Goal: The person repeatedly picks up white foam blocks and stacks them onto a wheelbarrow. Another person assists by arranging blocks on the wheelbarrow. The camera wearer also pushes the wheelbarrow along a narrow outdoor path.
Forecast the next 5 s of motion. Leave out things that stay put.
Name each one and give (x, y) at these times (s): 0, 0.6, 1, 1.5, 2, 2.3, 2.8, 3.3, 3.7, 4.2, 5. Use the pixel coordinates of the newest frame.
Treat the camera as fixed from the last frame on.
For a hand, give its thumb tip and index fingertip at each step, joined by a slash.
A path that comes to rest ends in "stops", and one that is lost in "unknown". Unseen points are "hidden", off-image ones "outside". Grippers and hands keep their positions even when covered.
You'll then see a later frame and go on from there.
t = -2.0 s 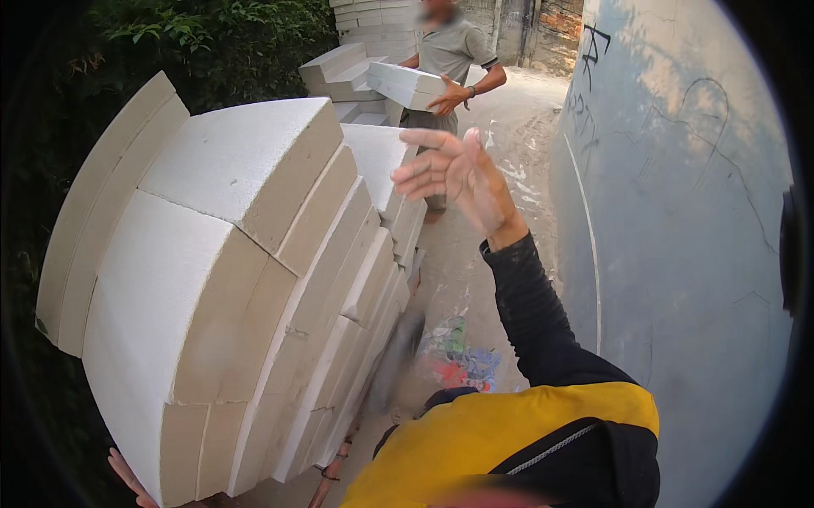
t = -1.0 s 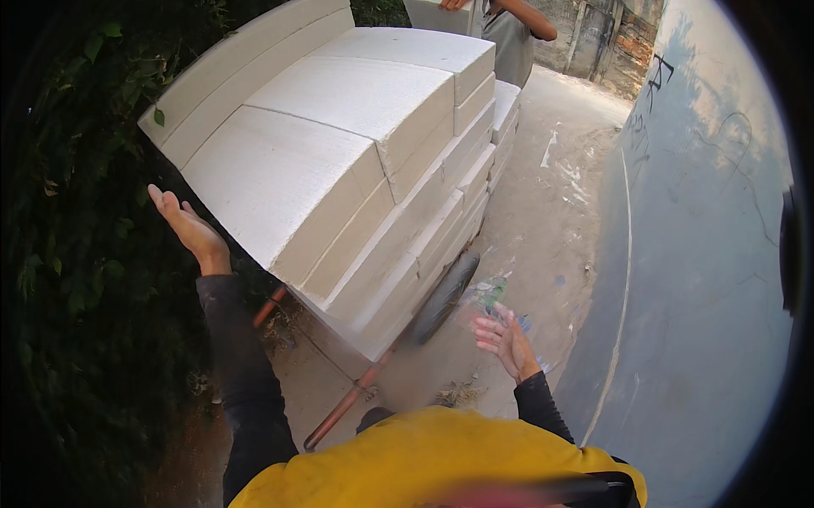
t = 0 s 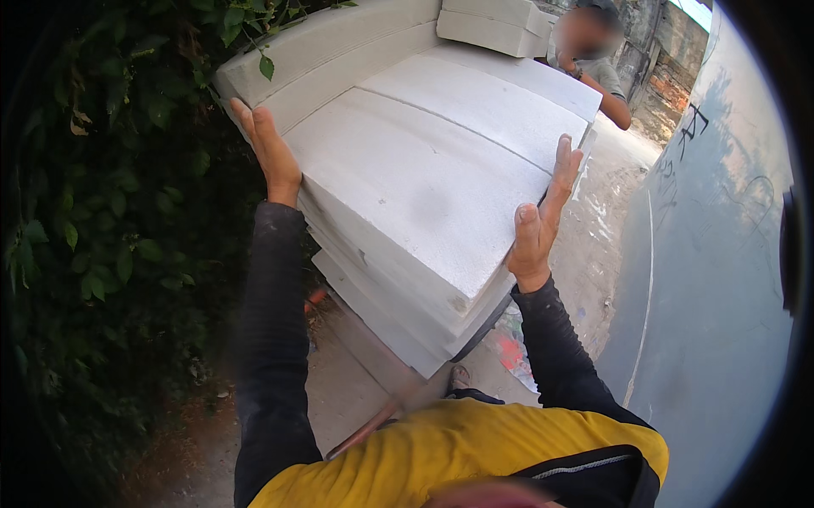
pair of white foam blocks: (493, 20) (493, 20) (493, 20) (465, 31) (442, 43) (405, 68) (366, 96) (359, 89) (345, 83) (336, 85) (361, 59)
left hand: (256, 109)/(238, 102) (252, 112)/(239, 101) (254, 111)/(240, 100) (254, 111)/(242, 99) (252, 116)/(239, 103) (250, 120)/(237, 102) (235, 132)/(235, 107) (242, 120)/(236, 105) (245, 117)/(235, 109) (244, 112)/(234, 108) (208, 79)/(217, 80)
right hand: (520, 201)/(564, 144) (526, 204)/(569, 148) (544, 190)/(581, 138) (533, 14)/outside outside outside outside (413, 38)/outside (354, 198)/(281, 92) (301, 168)/(255, 74) (336, 170)/(301, 57)

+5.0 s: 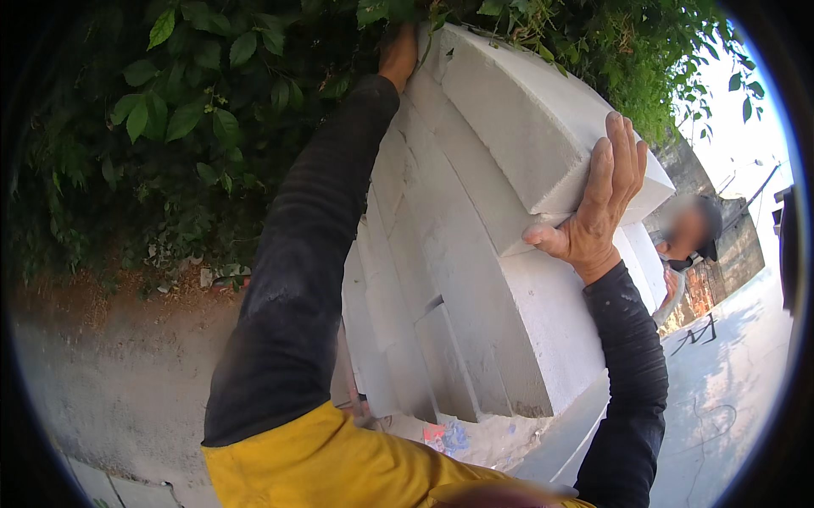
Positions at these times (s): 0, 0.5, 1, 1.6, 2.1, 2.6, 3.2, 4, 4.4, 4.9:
pair of white foam blocks: (553, 133) (536, 146) (571, 148) (557, 156) stops
left hand: (409, 21)/(406, 27) (408, 10)/(407, 12) outside (434, 12)/outside (476, 12)/outside outside (312, 341)/(289, 320) (283, 369)/(279, 366) (285, 424)/(280, 424) (295, 436)/(292, 437)
right hand: (524, 237)/(594, 132) (512, 236)/(570, 131) (503, 220)/(548, 129) (623, 427)/(626, 407) (472, 458)/(461, 460) (454, 455)/(442, 463) (423, 470)/(413, 475) (392, 414)/(398, 414) (388, 483)/(384, 484) (359, 498)/(359, 495)

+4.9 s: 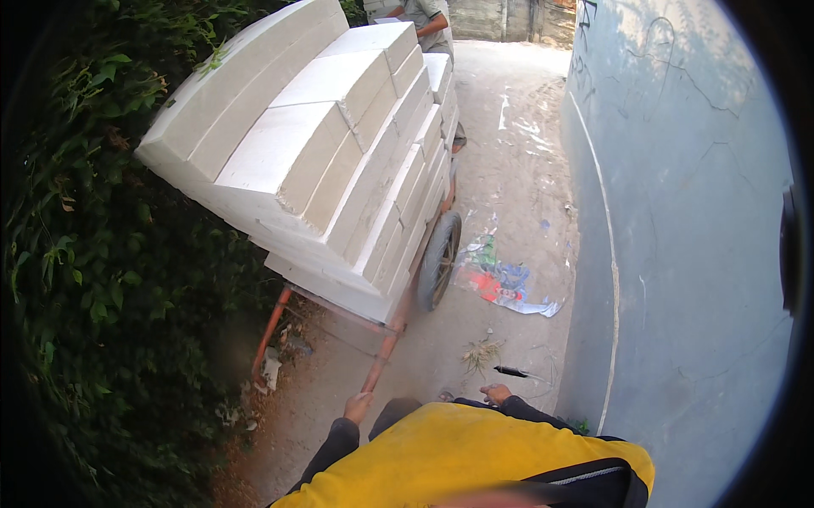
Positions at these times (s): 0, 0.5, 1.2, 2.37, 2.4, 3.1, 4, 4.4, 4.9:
left hand: (371, 395)/(375, 399) (344, 421)/(333, 426) (189, 444)/(200, 414) unknown
right hand: (477, 391)/(479, 389) (481, 381)/(484, 383) (446, 372)/(455, 374) (463, 375)/(469, 373) (465, 376)/(470, 375) (481, 380)/(483, 379) (467, 274)/(479, 269) (446, 63)/(468, 59) (393, 37)/(424, 18)

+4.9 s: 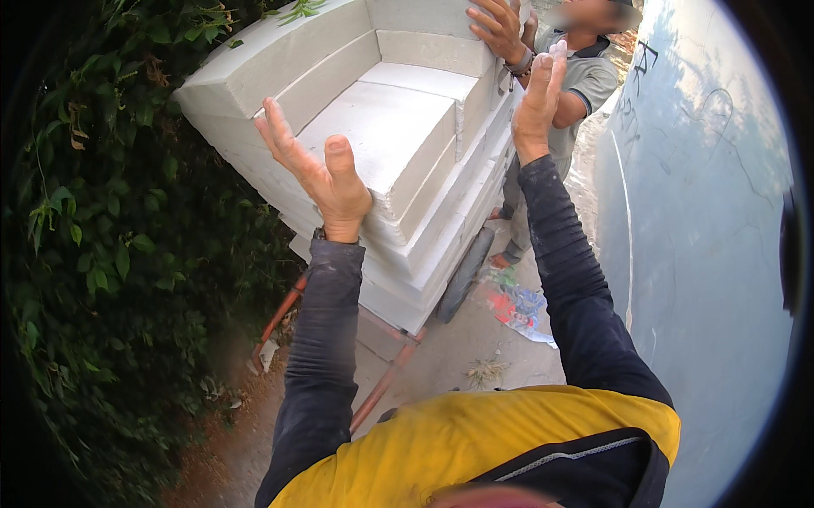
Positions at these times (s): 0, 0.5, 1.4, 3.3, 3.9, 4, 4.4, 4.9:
pair of white foam blocks: (432, 25) (432, 25) (364, 90) hidden hidden (318, 116) (405, 53) (416, 42)
left hand: (342, 137)/(275, 103) (301, 141)/(247, 116) unknown
right hand: (548, 58)/(562, 45) (530, 64)/(547, 7) (427, 55)/(431, 9) unknown

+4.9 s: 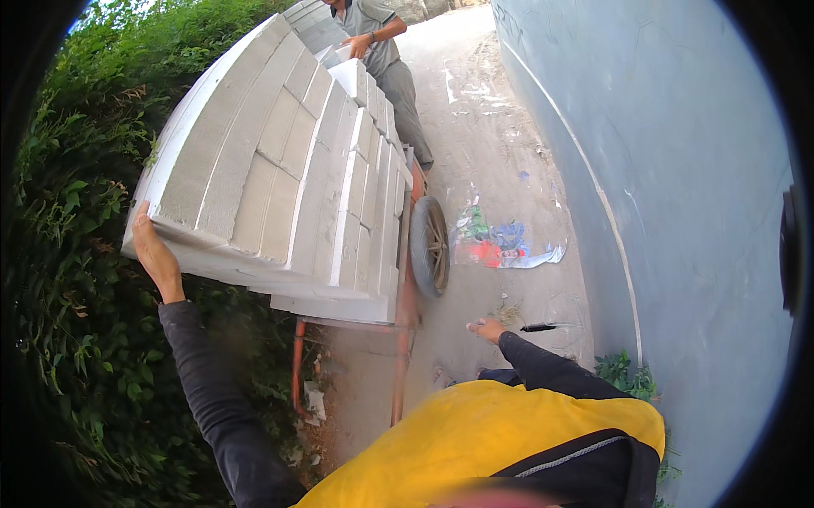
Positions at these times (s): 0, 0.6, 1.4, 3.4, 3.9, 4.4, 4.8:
right hand: (467, 327)/(476, 324) (521, 365)/(524, 367) (507, 344)/(509, 343) (497, 337)/(507, 348) (516, 319)/(523, 331) (505, 316)/(511, 339) (515, 311)/(518, 327)

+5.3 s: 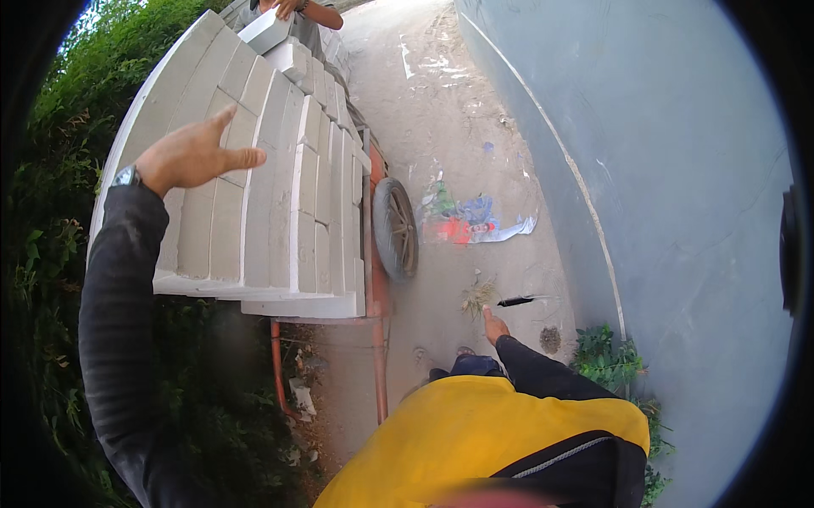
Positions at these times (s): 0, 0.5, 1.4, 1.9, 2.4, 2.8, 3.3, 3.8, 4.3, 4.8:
left hand: (259, 145)/(230, 98) (190, 268)/(151, 200) (102, 273)/(75, 277) (364, 155)/(364, 152) (417, 108)/(410, 115) (442, 100)/(435, 106) (414, 118)/(406, 130) (406, 121)/(408, 135) (414, 132)/(416, 147) (432, 116)/(438, 133)
right hand: (486, 308)/(487, 319) (515, 319)/(515, 334) (502, 292)/(500, 308) (530, 239)/(526, 253) (527, 246)/(532, 263) (544, 135)/(551, 149) (471, 124)/(478, 133) (454, 90)/(461, 96) (382, 88)/(383, 94) (438, 81)/(442, 84)

